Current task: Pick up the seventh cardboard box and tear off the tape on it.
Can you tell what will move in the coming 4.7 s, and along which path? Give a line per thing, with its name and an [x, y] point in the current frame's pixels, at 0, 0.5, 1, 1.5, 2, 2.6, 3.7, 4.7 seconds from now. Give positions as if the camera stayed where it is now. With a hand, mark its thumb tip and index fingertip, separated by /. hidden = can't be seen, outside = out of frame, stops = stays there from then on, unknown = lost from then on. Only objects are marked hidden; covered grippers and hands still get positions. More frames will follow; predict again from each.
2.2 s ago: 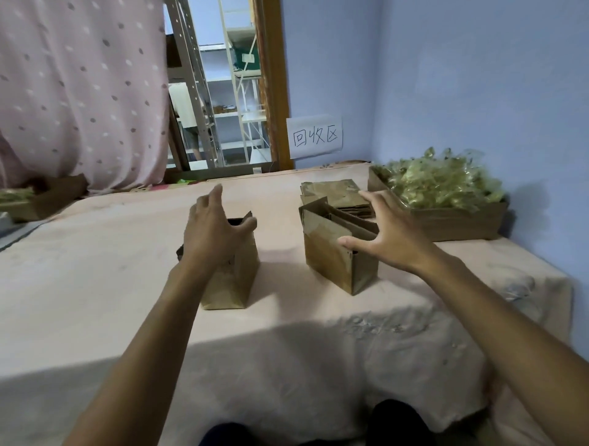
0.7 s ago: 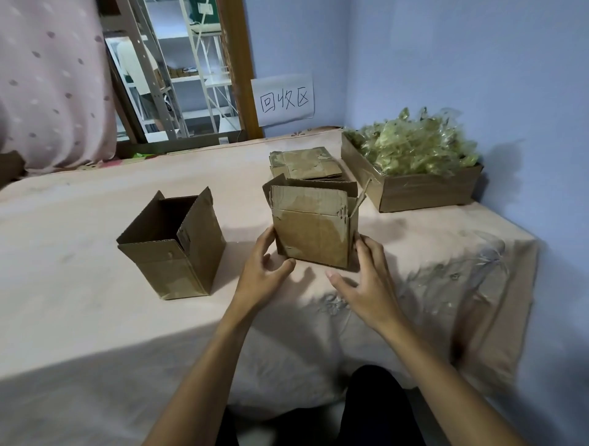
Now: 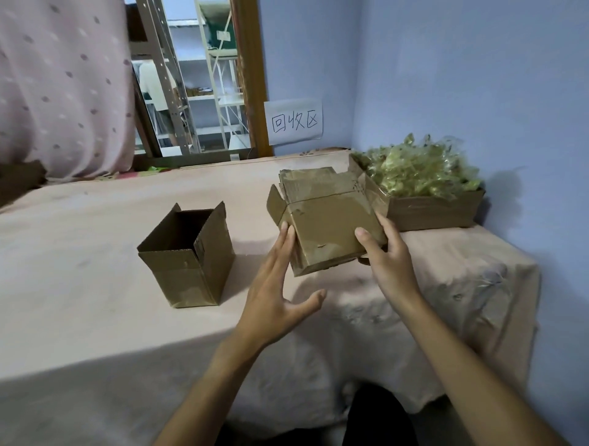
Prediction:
small brown cardboard box with clear tape: [328, 222] [312, 251] [311, 249] [311, 259] [334, 245] [322, 250] [334, 253] [347, 251]
left hand: [325, 288]/[291, 225] [324, 302]/[311, 230] [314, 297]/[308, 231] [324, 301]/[320, 227] [357, 278]/[346, 214] [338, 284]/[327, 219] [355, 287]/[343, 221] [369, 287]/[359, 220]
right hand: [359, 229]/[368, 208] [351, 238]/[340, 240] [336, 241]/[330, 233] [347, 245]/[332, 236] [373, 234]/[366, 224] [357, 241]/[355, 229] [366, 245]/[371, 242] [379, 243]/[387, 242]

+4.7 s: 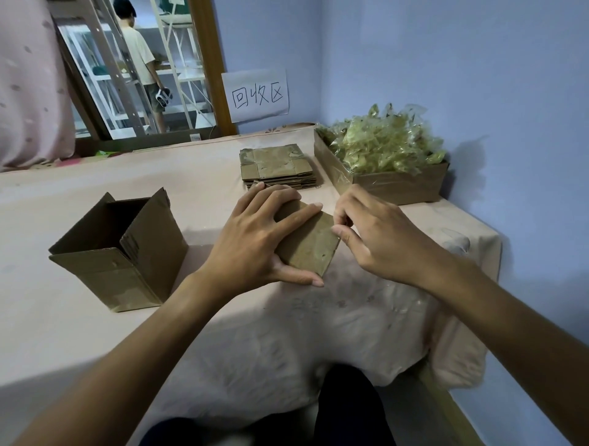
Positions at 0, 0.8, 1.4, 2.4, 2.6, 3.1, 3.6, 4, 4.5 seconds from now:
left hand: [324, 276]/[313, 201] [330, 274]/[320, 199] [333, 271]/[319, 198] [323, 273]/[311, 200] [322, 274]/[311, 201] [319, 271]/[307, 199] [318, 274]/[307, 199] [319, 265]/[304, 197] [323, 269]/[307, 196]
right hand: [336, 227]/[343, 225] [336, 231]/[346, 227] [337, 231]/[343, 225] [334, 230]/[337, 228] [337, 234]/[339, 231] [326, 228]/[320, 221] [329, 235]/[331, 237] [334, 229]/[337, 230] [340, 230]/[330, 225]

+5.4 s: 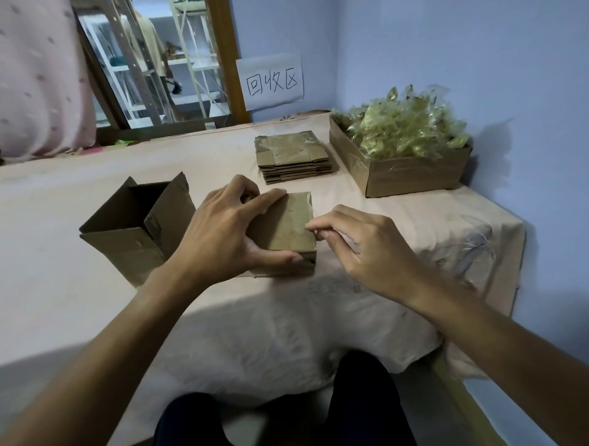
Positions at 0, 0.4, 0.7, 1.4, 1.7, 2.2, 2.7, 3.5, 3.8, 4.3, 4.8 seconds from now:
small brown cardboard box with clear tape: [278, 228] [278, 229] [280, 229] [289, 233] [287, 235] [287, 232] [288, 235] [286, 229] stops
left hand: [301, 254]/[282, 188] [304, 255]/[279, 192] [303, 260]/[278, 193] [313, 261]/[287, 194] [312, 263]/[286, 196] [308, 260]/[284, 193] [304, 265]/[287, 194] [304, 256]/[283, 191] stops
right hand: [329, 232]/[310, 225] [319, 237]/[310, 227] [328, 245]/[315, 230] [332, 246]/[333, 233] [329, 244]/[333, 239] [333, 240]/[329, 231] [326, 258]/[329, 242] [326, 247]/[327, 238] [325, 253]/[329, 243] [325, 253]/[337, 250] [349, 226]/[354, 215]

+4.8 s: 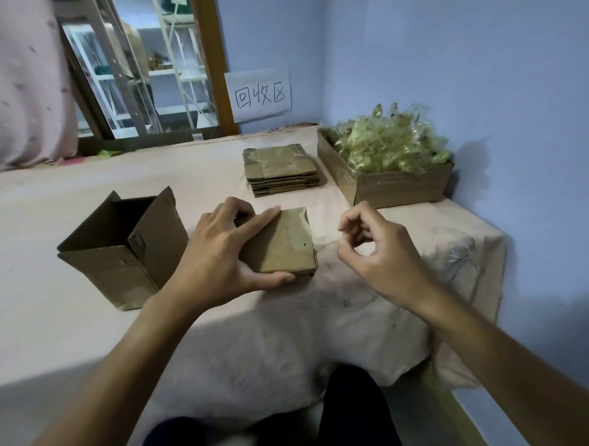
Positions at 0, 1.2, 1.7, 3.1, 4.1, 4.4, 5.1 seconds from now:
left hand: [290, 275]/[274, 207] [291, 276]/[273, 208] [289, 279]/[273, 210] [295, 280]/[274, 211] [300, 279]/[278, 211] [301, 276]/[277, 210] [308, 272]/[282, 208]
right hand: [338, 242]/[344, 231] [334, 240]/[339, 247] [319, 232]/[317, 239] [287, 222]/[292, 211] [316, 218]/[300, 218] [301, 224]/[297, 214] [312, 211]/[314, 212]

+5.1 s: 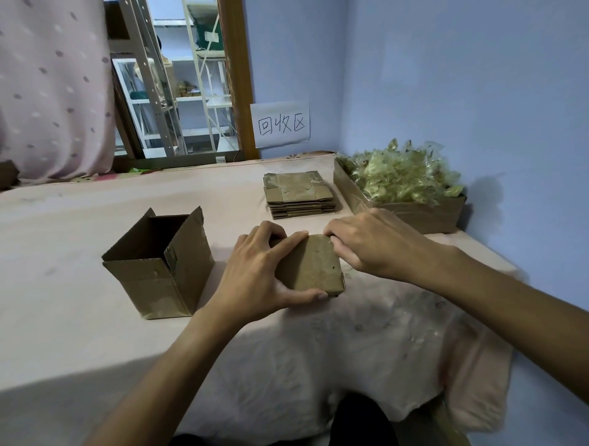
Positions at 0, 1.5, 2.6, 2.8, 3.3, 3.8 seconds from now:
right hand: [332, 236]/[333, 237] [338, 228]/[337, 239] [336, 254]/[335, 236] [337, 251]/[335, 247] [338, 253]/[338, 246] [332, 257]/[338, 257]

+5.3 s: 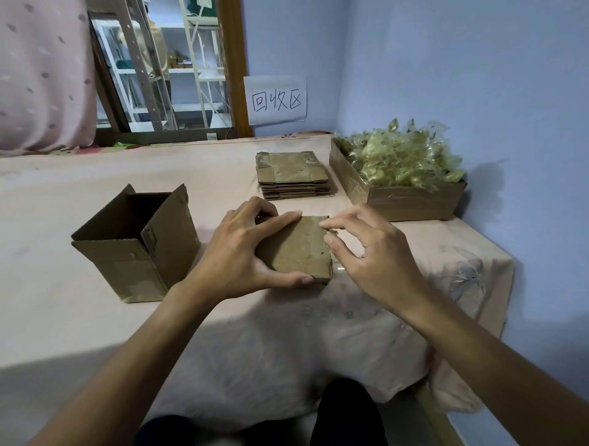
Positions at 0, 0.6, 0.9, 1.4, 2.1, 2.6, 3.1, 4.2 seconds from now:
right hand: [329, 234]/[326, 222] [329, 231]/[331, 231] [330, 230]/[330, 224] [327, 229]/[330, 229] [329, 228]/[332, 228] [332, 229]/[332, 231] [327, 232]/[330, 232] [325, 239]/[326, 241]

